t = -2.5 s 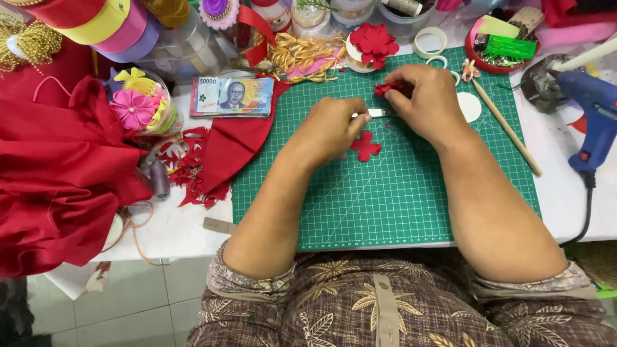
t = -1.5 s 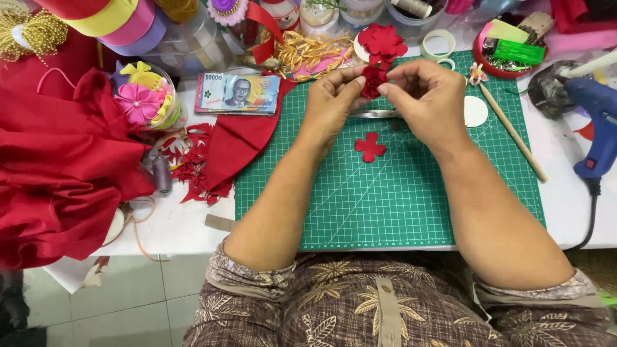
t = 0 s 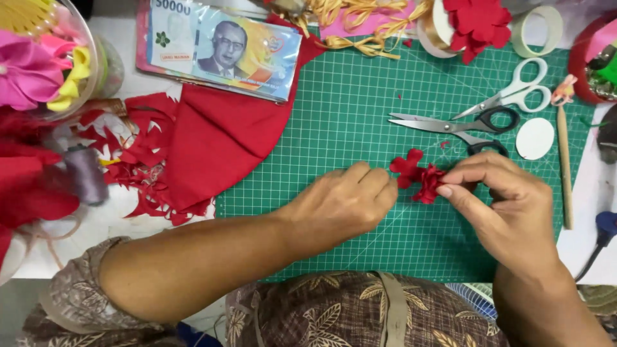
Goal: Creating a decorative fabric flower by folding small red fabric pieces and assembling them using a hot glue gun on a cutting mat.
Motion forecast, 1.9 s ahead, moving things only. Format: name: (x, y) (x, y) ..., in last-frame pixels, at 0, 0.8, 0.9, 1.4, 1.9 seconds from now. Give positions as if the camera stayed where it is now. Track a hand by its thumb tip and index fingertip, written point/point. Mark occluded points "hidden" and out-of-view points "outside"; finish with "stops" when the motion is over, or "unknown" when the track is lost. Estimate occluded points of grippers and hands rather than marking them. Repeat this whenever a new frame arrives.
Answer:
left hand: (374, 177)/(382, 188) (377, 191)/(375, 216) (375, 191)/(376, 212) (383, 192)/(380, 211) (387, 191)/(387, 203)
right hand: (438, 188)/(445, 184) (436, 188)/(445, 192) (435, 191)/(444, 193) (429, 183)/(438, 187) (426, 182)/(435, 183)

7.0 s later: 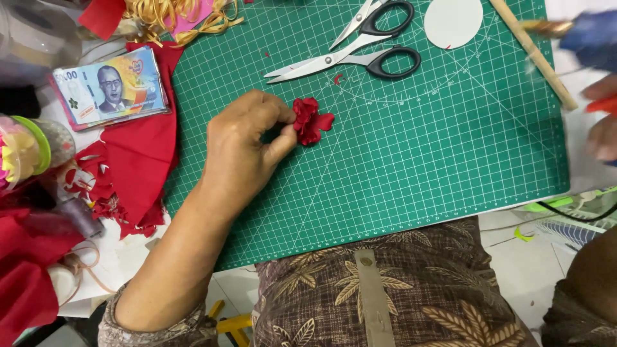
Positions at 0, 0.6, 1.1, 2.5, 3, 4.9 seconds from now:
red fabric flower: (306, 120) (306, 121) (307, 121) (307, 121) (306, 121) (336, 129)
blue hot glue gun: (593, 40) (399, 111) (381, 112) (378, 117) (385, 104) hidden
left hand: (290, 122)/(290, 122) (289, 122)/(288, 124) (290, 122)/(290, 124) (289, 123)/(289, 124) (292, 125)/(289, 124) (296, 125)/(306, 130)
right hand: (584, 140)/(563, 96) (399, 143)/(423, 158) (376, 144)/(394, 135) (373, 146)/(379, 121) (383, 134)/(395, 129) unknown

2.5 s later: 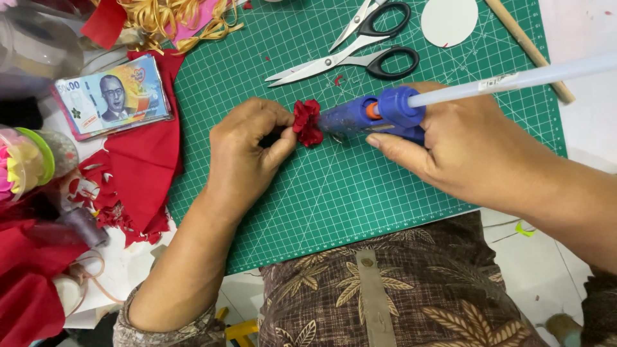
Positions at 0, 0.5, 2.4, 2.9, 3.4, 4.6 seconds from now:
red fabric flower: (308, 122) (307, 122) (337, 128) (317, 127) stops
blue hot glue gun: (379, 115) (386, 102) hidden hidden outside outside
left hand: (290, 124)/(291, 125) (294, 126)/(290, 125) (298, 126)/(308, 130) (276, 129)/(250, 136) (274, 136)/(249, 138) (274, 143)/(256, 134)
right hand: (375, 144)/(380, 119) (384, 132)/(396, 127) unknown

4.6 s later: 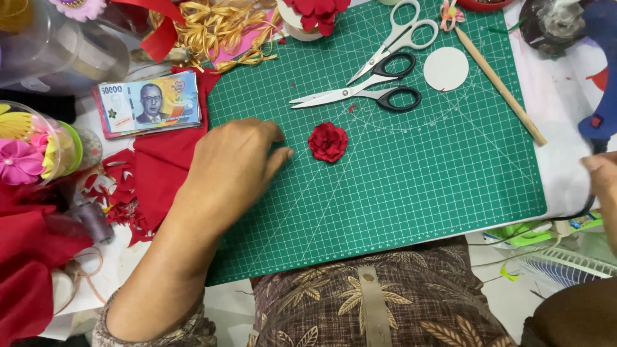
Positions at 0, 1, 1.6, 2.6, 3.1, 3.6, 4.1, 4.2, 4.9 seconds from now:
red fabric flower: (328, 142) (319, 140) (325, 136) (347, 116) (351, 121) (348, 99) (340, 103) (337, 103) (336, 112)
left hand: (288, 154)/(273, 146) (289, 151)/(297, 129) (292, 127)/(293, 121) (325, 120)/(326, 112) (330, 129)/(335, 121) (315, 108)/(332, 98) (316, 103)/(329, 85) (344, 122)/(329, 83) (333, 117)/(321, 80)
right hand: (589, 151)/(588, 164) (321, 145)/(315, 131) (327, 133)/(324, 126) (353, 108)/(343, 116) (348, 118)/(344, 122) (354, 95)/(355, 87) (342, 101)/(340, 100) (337, 104)/(334, 103) (346, 112)/(344, 88)

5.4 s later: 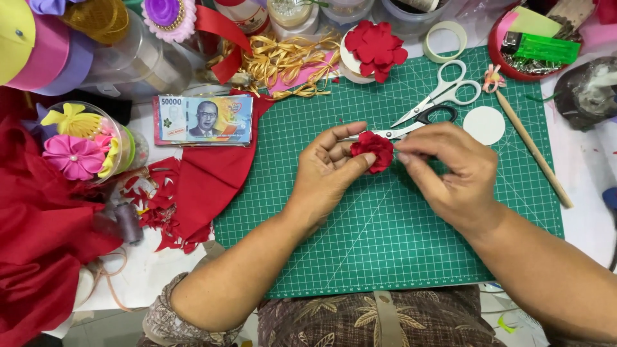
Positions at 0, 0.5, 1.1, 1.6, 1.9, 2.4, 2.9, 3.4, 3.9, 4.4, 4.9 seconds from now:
red fabric flower: (372, 152) (373, 159) (378, 153) (375, 160) (374, 149) (381, 158) (377, 156) (376, 164) (384, 183) (378, 154) (378, 161)
left hand: (373, 155)/(364, 123) (381, 169)/(372, 127) (383, 167)/(370, 126) (381, 165)/(374, 132) (376, 160)/(366, 122) (385, 168)/(376, 129) (382, 166)/(373, 134) (382, 170)/(375, 131) (380, 178)/(379, 141) (366, 150)/(358, 116) (375, 160)/(362, 119)
right hand: (397, 150)/(397, 144) (395, 147)/(394, 151) (399, 158)/(403, 140) (394, 153)/(394, 151) (481, 101)/(470, 111) (395, 155)/(394, 142) (468, 105)/(462, 143) (390, 161)/(387, 152) (397, 142)/(393, 155) (391, 155)/(391, 143) (387, 159)/(383, 156)

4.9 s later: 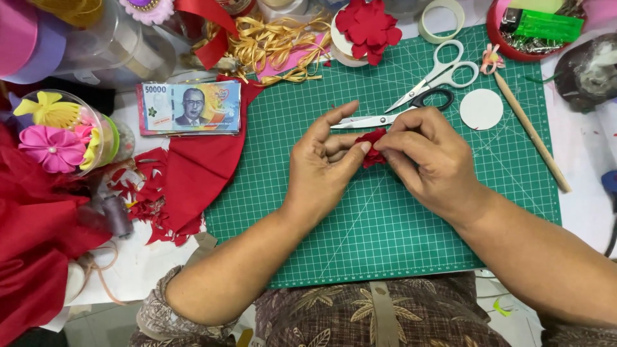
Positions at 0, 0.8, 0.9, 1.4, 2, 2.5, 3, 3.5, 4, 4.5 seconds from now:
red fabric flower: (372, 147) (372, 140) (374, 141) (378, 140) (376, 142) (386, 146) (386, 152) stops
left hand: (369, 146)/(355, 104) (362, 138)/(345, 95) (358, 136)/(352, 96) (356, 138)/(354, 98) (364, 149)/(356, 103) (382, 152)/(378, 136) (381, 153)/(383, 149) (380, 152)/(380, 140) (383, 157)/(388, 154) (379, 155)/(390, 154)
right hand: (382, 145)/(377, 142) (388, 144)/(391, 126) (389, 142)/(390, 128) (391, 139)/(386, 122) (388, 145)/(389, 132) (392, 146)/(391, 140) (390, 152)/(390, 147) (392, 145)/(390, 141) (390, 152)/(390, 151) (392, 151)/(391, 151)

